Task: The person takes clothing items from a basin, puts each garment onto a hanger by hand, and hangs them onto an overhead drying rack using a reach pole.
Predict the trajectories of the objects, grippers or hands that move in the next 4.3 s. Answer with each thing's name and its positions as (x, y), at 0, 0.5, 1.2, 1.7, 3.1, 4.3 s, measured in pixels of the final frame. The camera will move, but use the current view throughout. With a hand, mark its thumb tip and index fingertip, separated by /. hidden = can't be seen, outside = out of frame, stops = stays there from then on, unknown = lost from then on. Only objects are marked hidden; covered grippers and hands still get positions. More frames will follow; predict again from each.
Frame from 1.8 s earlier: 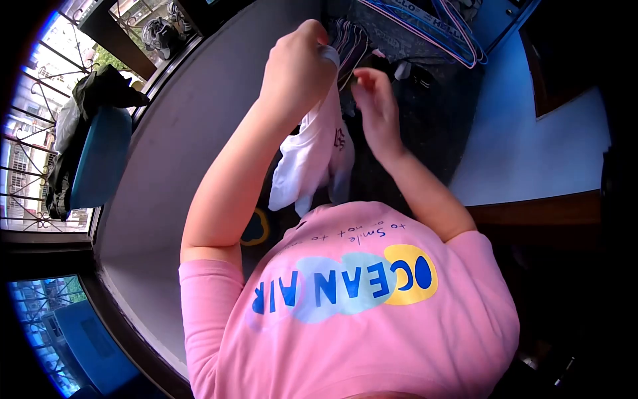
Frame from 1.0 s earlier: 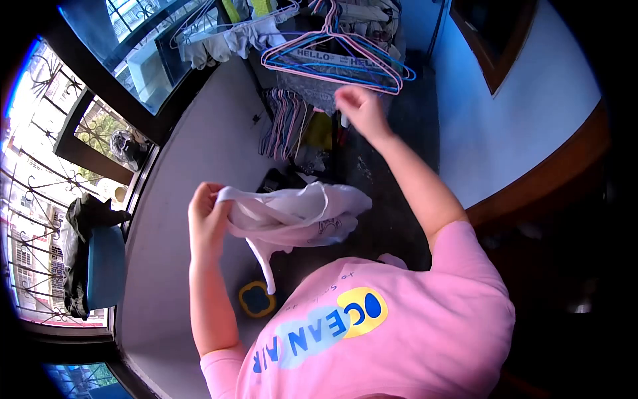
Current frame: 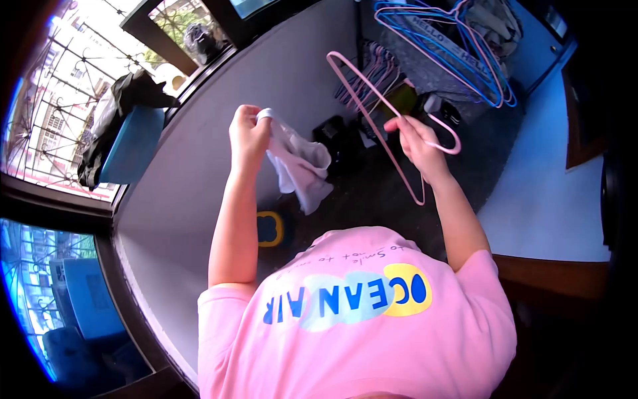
white T-shirt with round logo: (297, 165) (298, 138) (335, 176) (323, 191) (310, 165) (452, 252)
pink hanger: (389, 125) (358, 165) (411, 142) (322, 134) (336, 80) (519, 113)
left hand: (265, 113)/(260, 112) (339, 162)/(342, 145) (316, 125)/(309, 119) (235, 149)/(231, 147) (222, 117)/(219, 117) (406, 49)/(381, 60)
right hand: (401, 120)/(392, 134) (352, 164)/(347, 174) (400, 193)/(413, 186) (425, 147)/(427, 144) (423, 104)/(424, 92) (555, 257)/(567, 242)

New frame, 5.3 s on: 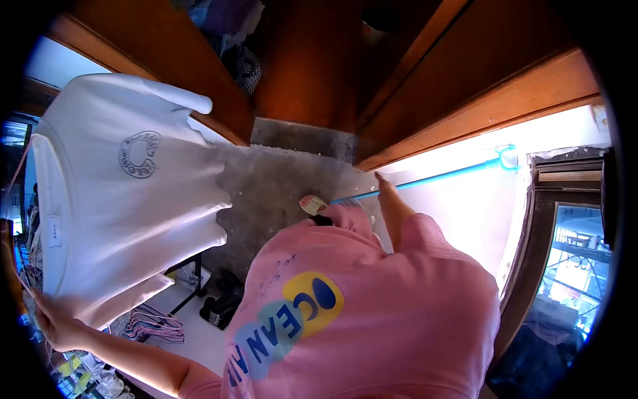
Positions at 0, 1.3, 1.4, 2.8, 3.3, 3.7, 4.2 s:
pink hanger: (20, 214) (46, 174) (58, 172) hidden hidden hidden hidden
blue reach pole: (429, 181) (167, 167) (162, 165) hidden hidden hidden (49, 189)
left hand: (38, 285)/(37, 289) (52, 252)/(59, 268) (54, 251)/(61, 265) (61, 159)/(53, 161) (90, 235)/(93, 233) (109, 231)/(112, 229) (116, 223)/(121, 223)
right hand: (371, 173)/(384, 186) (208, 177)/(217, 173) (203, 175)/(213, 172) (32, 142)/(35, 137) unknown

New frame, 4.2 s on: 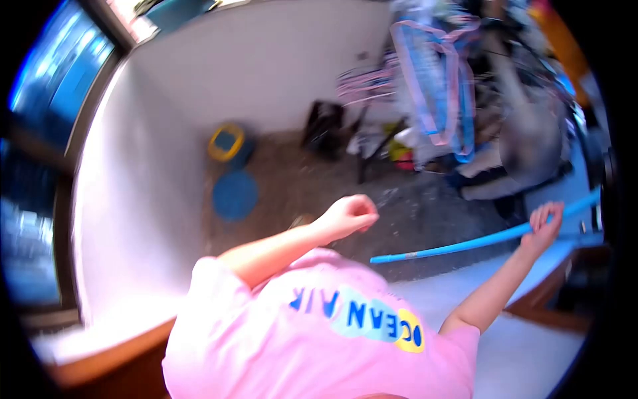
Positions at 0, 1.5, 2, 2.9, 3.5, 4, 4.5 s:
blue reach pole: (518, 231) (160, 307) (174, 305) hidden hidden hidden (75, 126)
small white garment: hidden (118, 14) (118, 14) outside outside stops
left hand: (376, 218)/(373, 217) (144, 303)/(145, 304) (156, 302)/(161, 306) (155, 18)/outside (153, 6)/outside outside (143, 8)/(124, 4)
right hand: (560, 202)/(549, 220) (210, 230)/(212, 226) (150, 70)/(149, 62) outside outside outside outside

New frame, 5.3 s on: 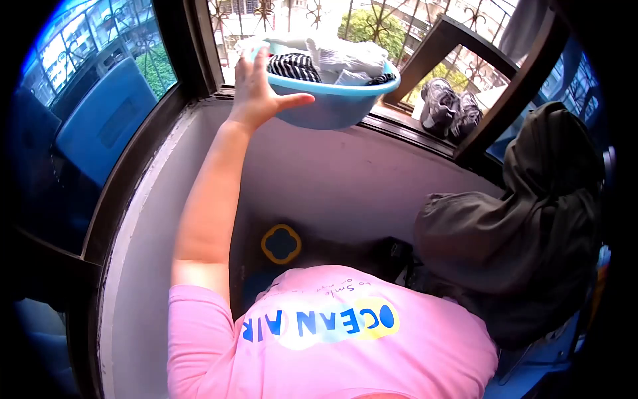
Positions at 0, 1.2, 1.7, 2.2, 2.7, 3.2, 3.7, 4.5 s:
dark olive trousers: (518, 234) (370, 373) (437, 389) (425, 360) (396, 378) (402, 371) stops
pink hanger: hidden (523, 314) (523, 314) (523, 314) (527, 308) (529, 296) (485, 311) (415, 356)
left hand: (309, 91)/(268, 45) (406, 328)/(422, 338) (495, 374)/(510, 354) (430, 360)/(463, 330) (429, 353)/(446, 337) (428, 337)/(440, 324) (430, 326)/(437, 316) (447, 345)/(438, 328)
right hand: (528, 172)/(514, 146) (418, 367)/(417, 361) (505, 374)/(515, 365) (501, 334)/(506, 328) (534, 348)/(538, 347) (545, 337)/(542, 338) (507, 355)/(503, 359) outside

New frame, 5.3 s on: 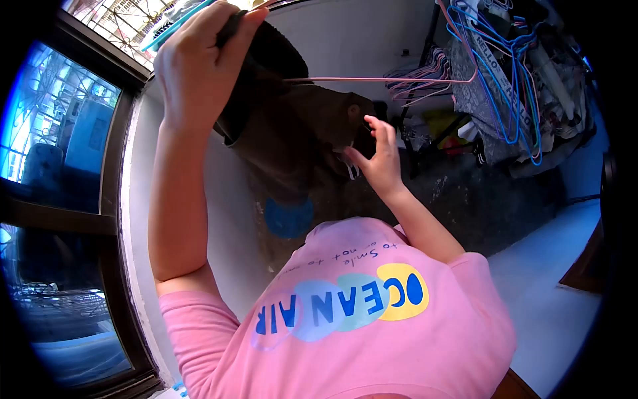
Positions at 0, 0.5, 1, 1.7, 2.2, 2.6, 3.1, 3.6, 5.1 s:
dark olive trousers: (289, 125) (287, 151) (265, 160) (245, 148) (243, 151) (238, 151) (238, 168) (267, 167) (267, 159)
pink hanger: (384, 45) (291, 95) (230, 89) (234, 62) (206, 69) (202, 72) (222, 88) (275, 79) (277, 94)
left hand: (263, 17)/(240, 20) (184, 99)/(174, 102) (148, 126)/(140, 129) (157, 108)/(148, 115) (161, 100)/(152, 116) (161, 118)/(158, 100) (222, 148)/(218, 130) (234, 120)/(244, 127) (229, 121)/(237, 120)
right hand: (351, 146)/(368, 122) (402, 72)/(399, 78) (391, 77)/(392, 75) (310, 108)/(272, 96) (283, 167)/(279, 139) (279, 99)/(277, 89) (217, 126)/(214, 118) (250, 120)/(247, 113) (327, 134)/(319, 132)

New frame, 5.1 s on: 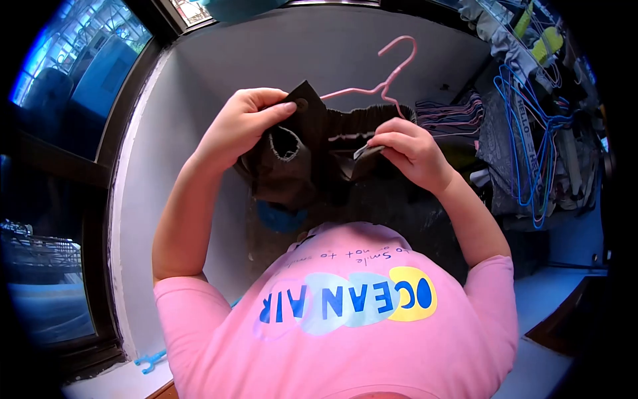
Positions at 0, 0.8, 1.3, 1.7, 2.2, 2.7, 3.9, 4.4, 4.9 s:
dark olive trousers: (319, 160) (306, 187) (309, 192) (312, 194) (315, 191) (322, 191) (328, 181) (328, 160) (331, 156)
pink hanger: (367, 102) (398, 127) (398, 146) (392, 138) (398, 147) (399, 147) (346, 126) (327, 89) (348, 73)
left hand: (293, 107)/(299, 108) (312, 138)/(312, 148) (314, 146)/(308, 149) (321, 157)/(310, 145) (305, 154)/(304, 155) (309, 161)/(311, 158) (315, 131)/(305, 124) (252, 101)/(242, 107) (255, 82)/(244, 74)
right hand: (381, 152)/(377, 148) (325, 145)/(322, 139) (333, 156)/(329, 148) (337, 151)/(332, 144) (335, 157)/(331, 143) (339, 159)/(333, 143) (365, 125)/(366, 122) (409, 118)/(407, 106) (380, 56)/(382, 53)

